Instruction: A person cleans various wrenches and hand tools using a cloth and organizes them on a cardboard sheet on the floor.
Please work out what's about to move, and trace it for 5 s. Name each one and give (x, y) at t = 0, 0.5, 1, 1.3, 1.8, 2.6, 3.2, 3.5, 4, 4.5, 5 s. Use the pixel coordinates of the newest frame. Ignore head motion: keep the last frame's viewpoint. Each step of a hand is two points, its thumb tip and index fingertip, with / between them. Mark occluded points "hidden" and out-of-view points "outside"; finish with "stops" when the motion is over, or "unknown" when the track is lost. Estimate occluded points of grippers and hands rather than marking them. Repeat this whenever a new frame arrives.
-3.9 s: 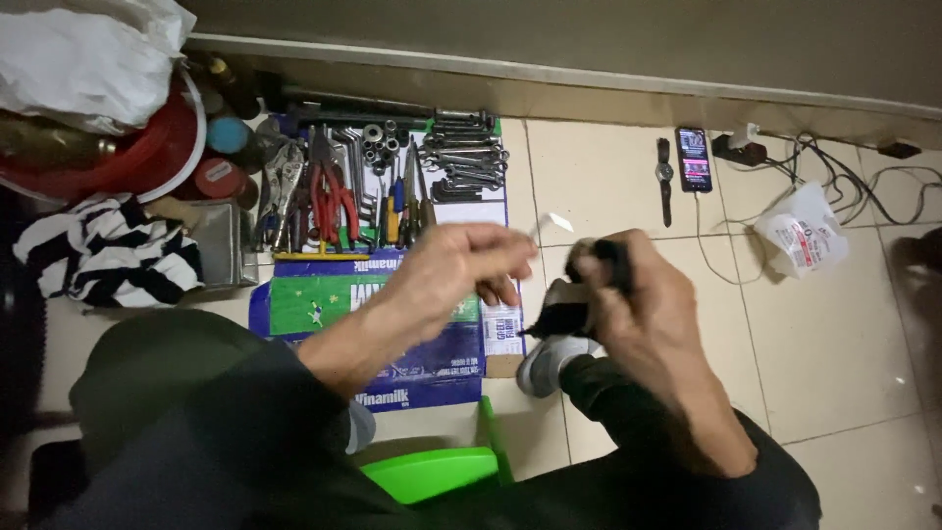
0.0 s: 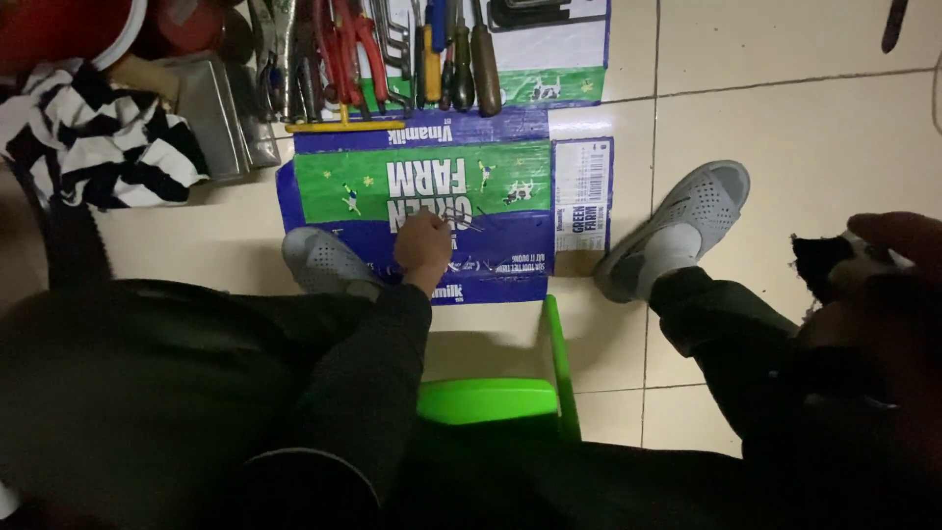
small black and white rag: hidden hidden (860, 310) (834, 319) (628, 373) (626, 362) (642, 365) (647, 369) (764, 406) (749, 304) (638, 338)
silver hex key: (449, 221) (447, 222) (502, 212) (600, 195) (610, 282) hidden hidden hidden (640, 294) (591, 223) (600, 331)
left hand: (445, 225)/(446, 236) (432, 228)/(434, 229) (479, 195)/(476, 188) (583, 207)/(596, 191) (605, 305)/(620, 283) (554, 262)/(605, 260) (587, 313)/(604, 315) (588, 310)/(621, 323) (581, 273)/(600, 271) (525, 251)/(548, 242) (583, 332)/(600, 322)

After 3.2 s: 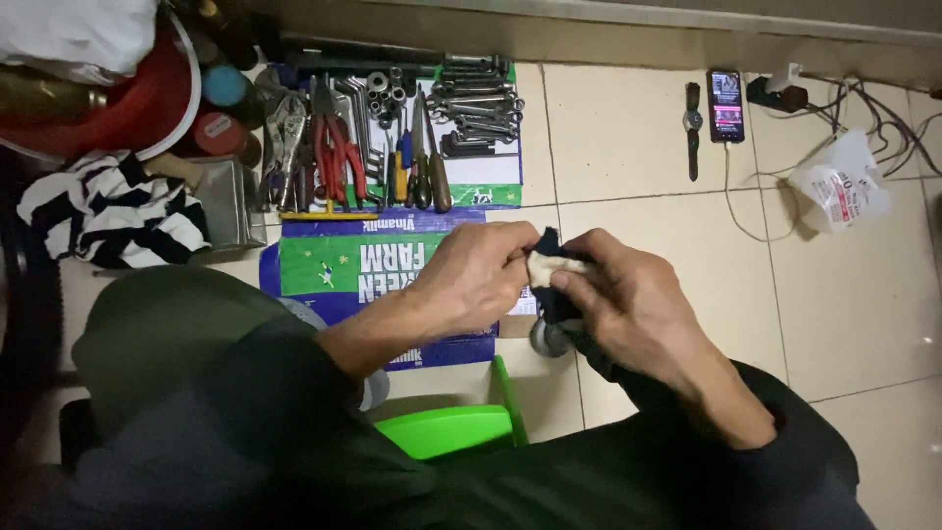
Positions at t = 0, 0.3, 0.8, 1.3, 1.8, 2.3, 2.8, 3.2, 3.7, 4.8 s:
small black and white rag: (555, 280) (555, 265) (601, 251) (595, 227) (549, 254) (609, 221) (585, 253) (572, 266) (578, 243) (646, 270)
silver hex key: hidden hidden (541, 201) (518, 194) (529, 249) (539, 194) (539, 207) (544, 195) (552, 205) (554, 173)
left hand: (522, 259)/(533, 266) (522, 236)/(538, 242) (515, 194)/(524, 194) (487, 208)/(498, 209) (520, 245)/(529, 249) (503, 189)/(514, 193) (513, 186)/(526, 193) (529, 176)/(531, 154) (530, 182)/(545, 195) (537, 196)/(552, 209)
right hand: (550, 282)/(552, 264) (557, 264)/(553, 257) (612, 226)/(591, 217) (600, 234)/(602, 216) (549, 265)/(553, 243) (595, 216)/(589, 190) (568, 239)/(564, 223) (542, 231)/(535, 226) (563, 223)/(577, 203) (642, 222)/(641, 199)

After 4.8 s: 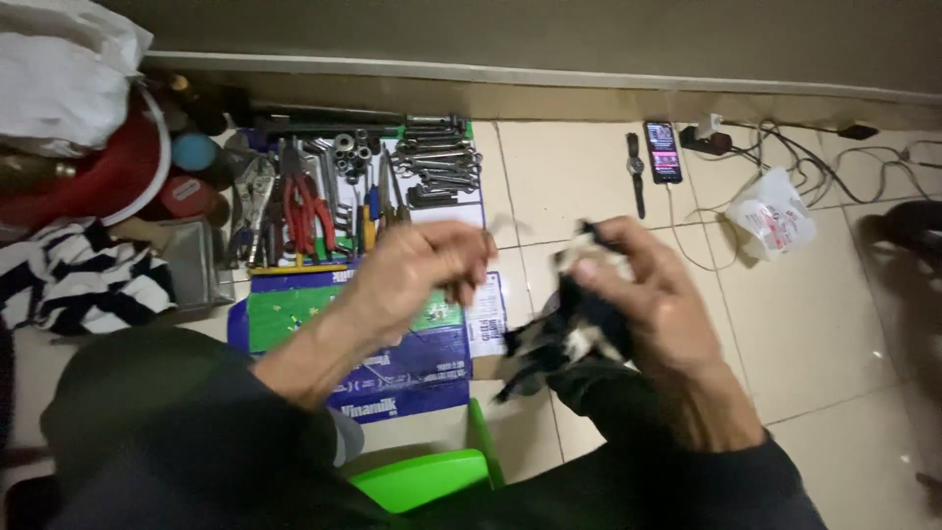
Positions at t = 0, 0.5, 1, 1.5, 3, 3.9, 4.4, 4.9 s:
small black and white rag: (581, 309) (531, 275) (572, 281) (549, 278) (542, 288) (547, 279) (525, 282) (528, 294)
silver hex key: (497, 227) (511, 267) (519, 241) (515, 261) (508, 252) (505, 228) (500, 236) (505, 224)
left hand: (483, 248)/(498, 258) (500, 264)/(510, 279) (495, 265)/(509, 247) (502, 265)/(512, 261) (491, 264)/(505, 263) (484, 246)/(501, 242) (490, 248)/(509, 253) (489, 244)/(505, 253)
right hand: (573, 268)/(572, 247) (532, 267)/(533, 236) (579, 223)/(590, 206) (528, 237)/(544, 221) (521, 243)/(526, 228) (536, 264)/(541, 248) (517, 240)/(519, 225) (508, 253)/(521, 241)

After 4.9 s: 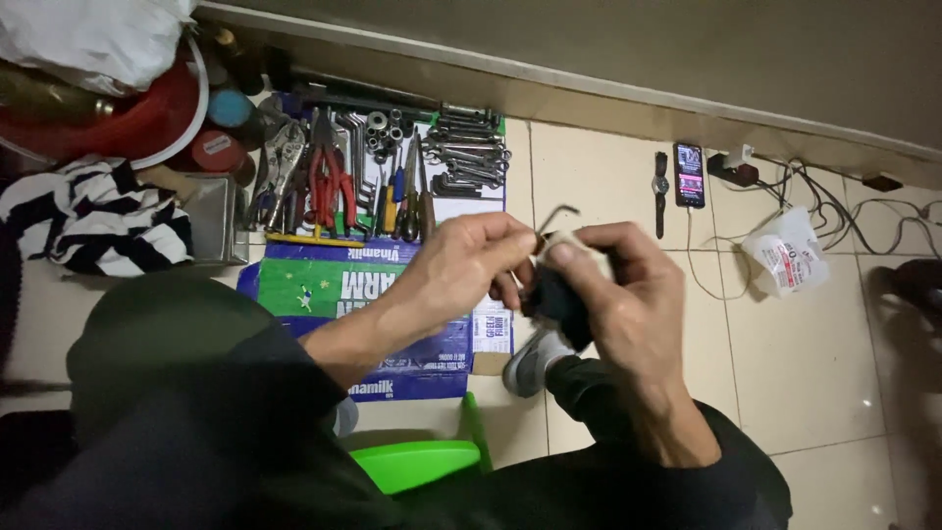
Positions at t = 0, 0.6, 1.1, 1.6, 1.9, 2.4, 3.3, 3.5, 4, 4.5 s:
small black and white rag: (565, 291) (573, 266) (568, 293) (568, 294) (550, 312) (560, 337) (538, 325) (535, 314) (543, 323) (542, 331)
silver hex key: (548, 219) (553, 246) (552, 246) (531, 219) (548, 241) (547, 282) (529, 288) (534, 277) (543, 284) (538, 290)
left hand: (530, 237)/(542, 248) (542, 258)/(551, 269) (536, 265)/(547, 268) (525, 246)/(534, 246) (529, 275)/(537, 271) (538, 276)/(557, 268) (521, 293)/(517, 293) (527, 281)/(520, 278) (539, 283)/(540, 282) (535, 281)/(534, 285)
right hand: (551, 248)/(564, 237) (574, 228)/(593, 220) (577, 237)/(578, 231) (574, 252)/(583, 238) (548, 250)/(548, 248) (535, 304)/(537, 308) (527, 312)/(542, 273) (529, 294)/(556, 267) (535, 305)/(549, 286) (533, 313)/(542, 297)

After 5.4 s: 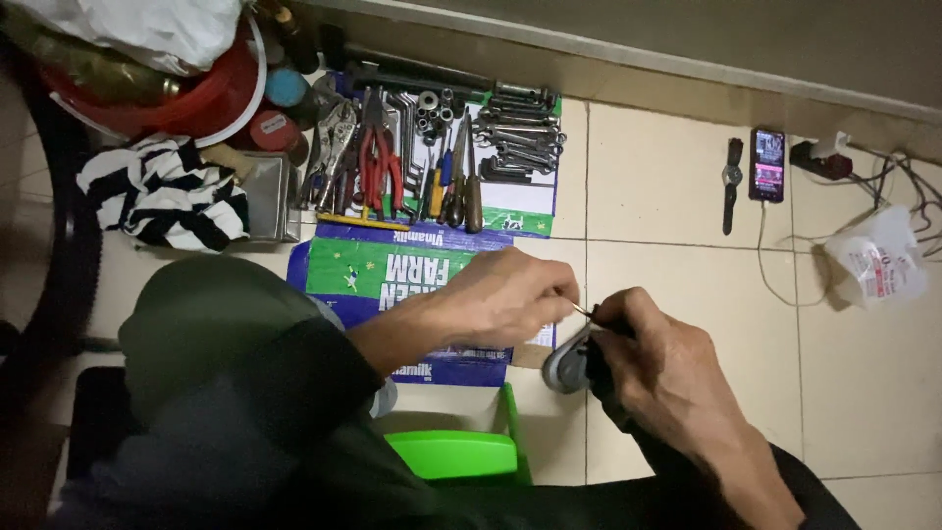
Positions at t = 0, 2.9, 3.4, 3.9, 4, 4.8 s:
small black and white rag: (605, 353) hidden hidden (694, 324) (690, 322) (759, 298)
thin dark hex key: hidden (457, 350) (461, 344) (462, 345) (462, 344) (614, 244)
left hand: (563, 301)/(569, 309) (456, 350)/(449, 345) (460, 355)/(460, 352) (455, 358)/(459, 358) (457, 360)/(460, 360) (607, 230)/(615, 229)

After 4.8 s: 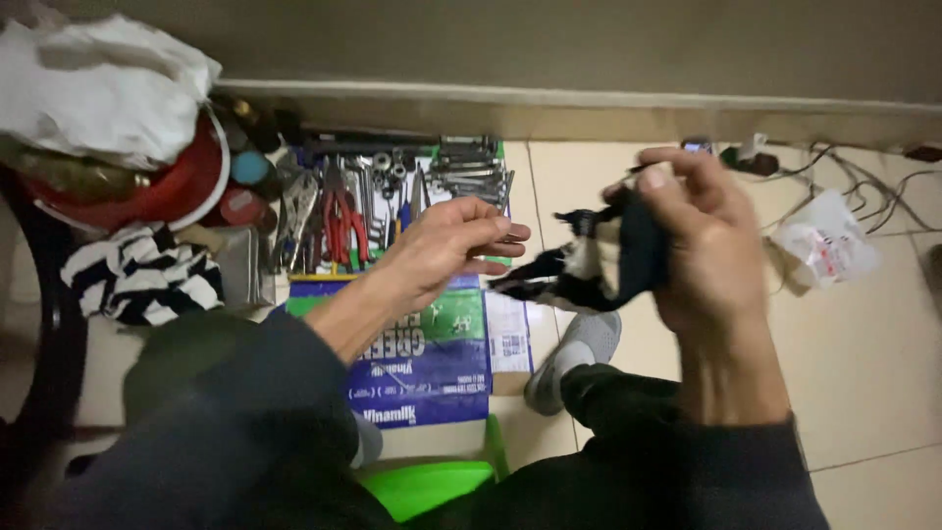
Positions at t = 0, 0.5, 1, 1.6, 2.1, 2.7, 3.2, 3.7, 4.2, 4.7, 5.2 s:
small black and white rag: (606, 253) (501, 239) (524, 202) (528, 191) (578, 188) (515, 258) (562, 255) (524, 249) (552, 251) (567, 272) (573, 270)
thin dark hex key: (511, 237) (504, 206) (494, 165) (496, 166) (497, 166) (504, 186) (510, 203) (510, 216) (510, 228) (527, 240) (523, 226)
left hand: (502, 226)/(510, 225) (510, 236)/(511, 228) (508, 199)/(503, 199) (516, 215)/(510, 207) (495, 205)/(486, 197) (485, 220)/(502, 211) (486, 201)/(492, 209) (487, 246)/(510, 239) (498, 233)/(500, 239) (513, 234)/(514, 240) (507, 224)/(507, 223)
right hand: (646, 178)/(643, 163) (531, 140)/(546, 122) (574, 183)/(562, 161) (508, 199)/(532, 152) (585, 146)/(592, 148) (502, 237)/(491, 202) (571, 230)/(566, 204) (525, 243)/(510, 211) (546, 252)/(537, 218) (553, 265)/(557, 248) (560, 260)/(554, 229)

